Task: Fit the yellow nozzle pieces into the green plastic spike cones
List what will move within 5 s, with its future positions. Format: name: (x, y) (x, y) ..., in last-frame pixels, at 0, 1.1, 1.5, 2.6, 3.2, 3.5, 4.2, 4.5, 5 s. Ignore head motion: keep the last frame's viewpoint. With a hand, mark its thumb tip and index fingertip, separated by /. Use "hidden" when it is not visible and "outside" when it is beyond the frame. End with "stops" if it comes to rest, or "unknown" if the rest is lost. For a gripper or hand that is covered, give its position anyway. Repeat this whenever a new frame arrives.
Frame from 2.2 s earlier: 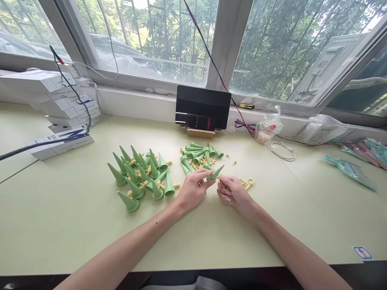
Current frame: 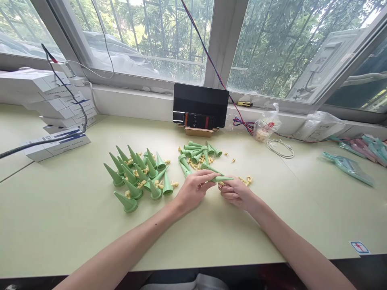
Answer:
green plastic spike cone: (221, 179) (214, 168) (215, 171) (215, 170) (215, 171) (215, 172) (216, 172) (215, 175) (215, 176)
yellow nozzle piece: (220, 184) (217, 177) (217, 177) (217, 176) (218, 176) (218, 175) (217, 175) (214, 177) (214, 178)
left hand: (215, 182)/(223, 177) (216, 176)/(216, 175) (215, 180)/(215, 175) (217, 177)/(216, 178) (218, 180)/(217, 180) (216, 182)/(217, 183) (216, 177)/(218, 176) (215, 176)/(217, 187) (214, 176)/(212, 189)
right hand: (217, 181)/(222, 187) (219, 174)/(222, 185) (218, 174)/(220, 186) (220, 172)/(221, 183) (220, 172)/(226, 187) (219, 172)/(227, 186) (218, 174)/(221, 182) (216, 177)/(221, 185) (215, 179)/(221, 187)

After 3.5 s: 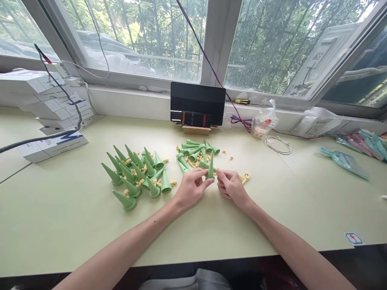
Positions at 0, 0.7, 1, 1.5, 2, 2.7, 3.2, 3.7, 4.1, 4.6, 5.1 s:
yellow nozzle piece: (215, 172) (215, 172) (212, 175) (212, 176) (212, 176) (212, 172) (219, 169) (250, 169) (247, 173) hidden hidden
left hand: (213, 179)/(214, 180) (214, 174)/(216, 173) (213, 174)/(214, 184) (211, 174)/(210, 187) (210, 174)/(209, 186) (210, 175)/(208, 178) (211, 177)/(209, 173) (211, 179)/(205, 186) (215, 189)/(208, 198) (215, 191)/(215, 199) (220, 197)/(211, 205)
right hand: (216, 169)/(225, 183) (216, 171)/(218, 180) (214, 175)/(219, 182) (213, 176)/(219, 184) (213, 177)/(218, 184) (216, 171)/(215, 169) (220, 168)/(219, 171) (249, 168)/(248, 170) (248, 174)/(247, 172) (248, 172)/(245, 168) (248, 169)/(245, 165)

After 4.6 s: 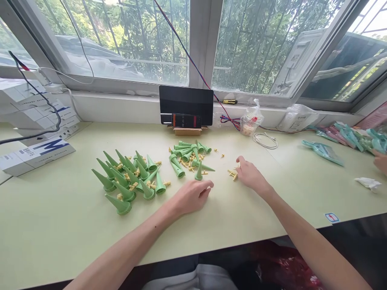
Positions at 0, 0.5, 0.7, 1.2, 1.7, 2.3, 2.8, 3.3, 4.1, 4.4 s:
yellow nozzle piece with valve: hidden (236, 167) (233, 163) (222, 149) (213, 165) (207, 173) (210, 171) (212, 171) (214, 168) (213, 167)
left hand: (208, 189)/(209, 197) (214, 194)/(205, 202) (214, 195)/(204, 203) (210, 184)/(196, 196) (202, 174)/(202, 176) (203, 176)/(205, 182) (205, 178)/(199, 190) (200, 173)/(190, 189) (204, 173)/(201, 166) (202, 169)/(200, 172)
right hand: (239, 169)/(236, 165) (239, 166)/(236, 162) (235, 165)/(233, 162) (221, 154)/(221, 150) (214, 167)/(213, 166) (209, 175)/(207, 175) (214, 167)/(210, 173) (215, 166)/(212, 171) (215, 164)/(214, 167) (214, 165)/(213, 168)

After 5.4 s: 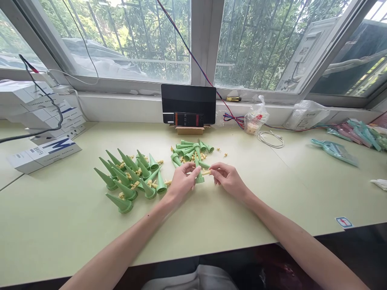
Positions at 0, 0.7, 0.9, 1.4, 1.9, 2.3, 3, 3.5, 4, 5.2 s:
left hand: (203, 166)/(199, 168) (204, 167)/(199, 168) (204, 167)/(200, 168) (204, 167)/(200, 169) (205, 169)/(201, 167) (207, 170)/(203, 169) (206, 170)/(202, 168) (206, 170)/(202, 168) (206, 171)/(203, 169) (207, 173)/(208, 173)
right hand: (211, 171)/(209, 173) (209, 175)/(208, 173) (209, 175)/(208, 174) (209, 175)/(208, 175) (209, 174)/(209, 177) (210, 171)/(214, 184) (209, 176)/(210, 181) (208, 175)/(210, 179) (209, 175)/(212, 184) (211, 174)/(215, 187)

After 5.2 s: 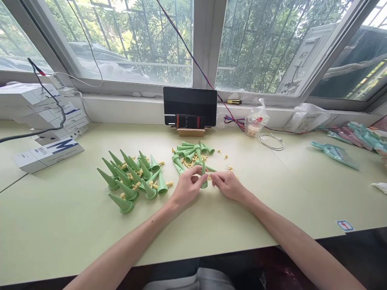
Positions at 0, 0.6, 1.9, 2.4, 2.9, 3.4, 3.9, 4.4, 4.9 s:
left hand: (208, 174)/(208, 174) (208, 173)/(207, 173) (209, 181)/(207, 180) stops
right hand: (212, 175)/(215, 188) (209, 178)/(210, 180) (210, 179)/(210, 179) (210, 181)/(213, 185) (211, 180)/(221, 186) (209, 180)/(208, 180) (210, 180)/(210, 182) (210, 181)/(210, 183) (211, 181)/(213, 185)

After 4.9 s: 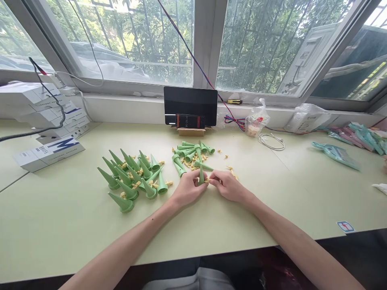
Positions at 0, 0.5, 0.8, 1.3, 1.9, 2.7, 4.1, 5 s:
left hand: (209, 182)/(207, 183) (209, 183)/(207, 183) (209, 183)/(207, 183) (209, 183)/(207, 183) (208, 183)/(207, 183) (208, 173)/(205, 175) (208, 173)/(211, 173) (208, 173)/(211, 174)
right hand: (211, 180)/(213, 185) (212, 180)/(214, 186) (212, 179)/(215, 186) (211, 180)/(217, 185) (212, 179)/(217, 186) (212, 174)/(215, 182) (205, 187)/(210, 188) (205, 186)/(210, 189)

